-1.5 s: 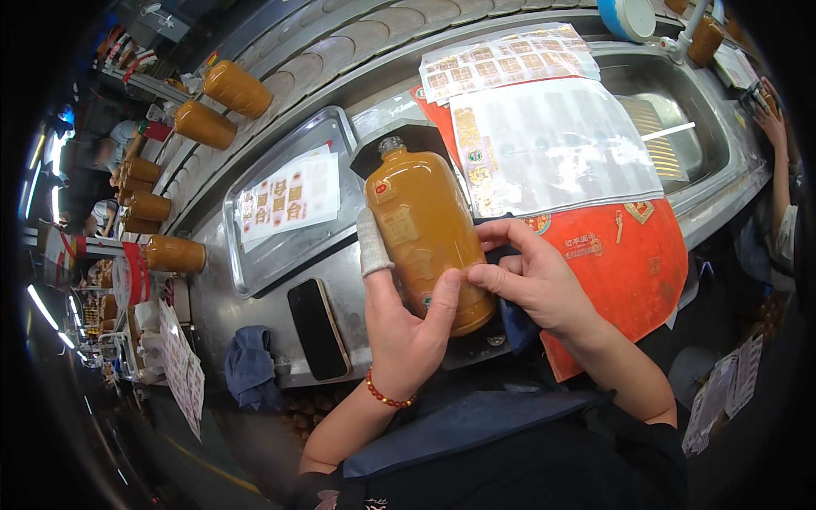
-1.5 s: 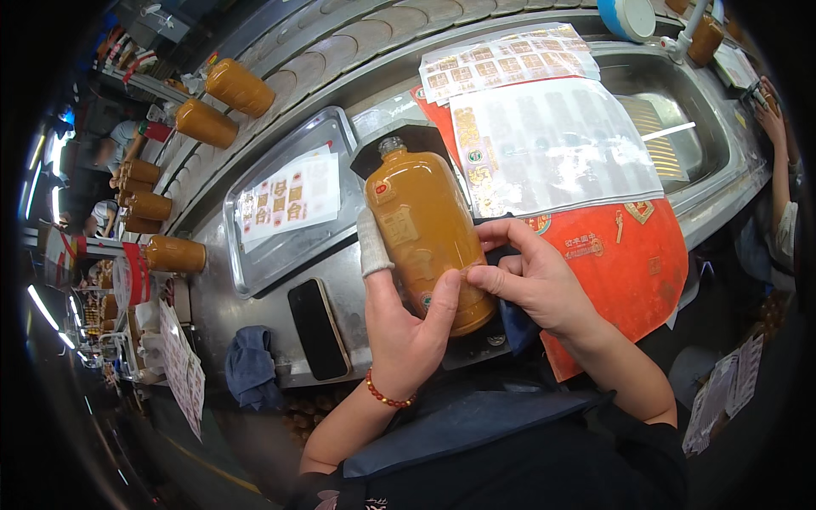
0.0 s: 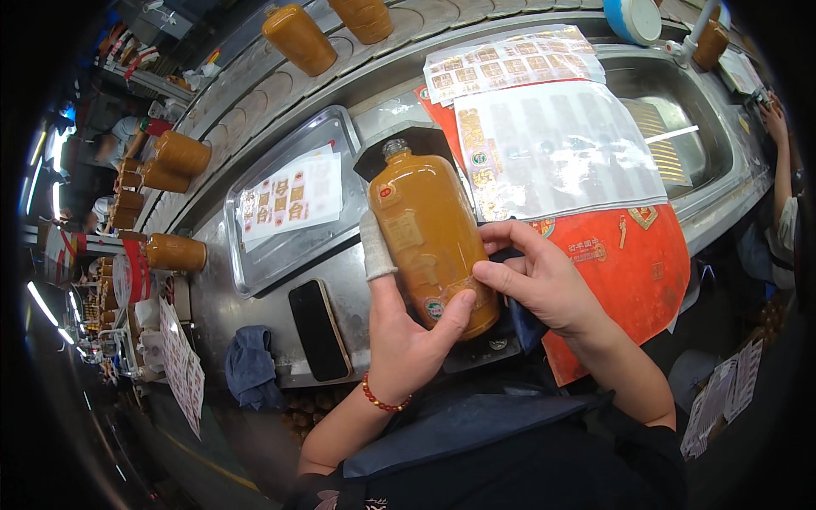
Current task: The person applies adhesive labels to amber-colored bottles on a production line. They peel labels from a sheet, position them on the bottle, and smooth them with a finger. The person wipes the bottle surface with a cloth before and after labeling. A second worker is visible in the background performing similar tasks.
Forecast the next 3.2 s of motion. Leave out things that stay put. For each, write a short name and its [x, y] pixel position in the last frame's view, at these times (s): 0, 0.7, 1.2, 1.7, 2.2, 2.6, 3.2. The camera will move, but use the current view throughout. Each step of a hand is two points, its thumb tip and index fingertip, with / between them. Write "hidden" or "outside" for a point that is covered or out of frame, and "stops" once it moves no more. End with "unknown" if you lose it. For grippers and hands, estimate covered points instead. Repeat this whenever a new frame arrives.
dark blue cloth: [523, 320] [523, 320] [523, 320] [523, 320] [523, 320] [523, 320] [543, 259]
left hand: [469, 295]/[400, 222] [456, 296]/[392, 221] [461, 300]/[398, 221] [480, 346]/[403, 231] [452, 301]/[395, 234] [453, 298]/[397, 233] [481, 298]/[401, 227]
right hand: [477, 268]/[475, 239] [491, 266]/[482, 246] [487, 281]/[481, 251] [488, 286]/[484, 252] [480, 285]/[478, 249] [492, 269]/[484, 246] [553, 252]/[548, 223]

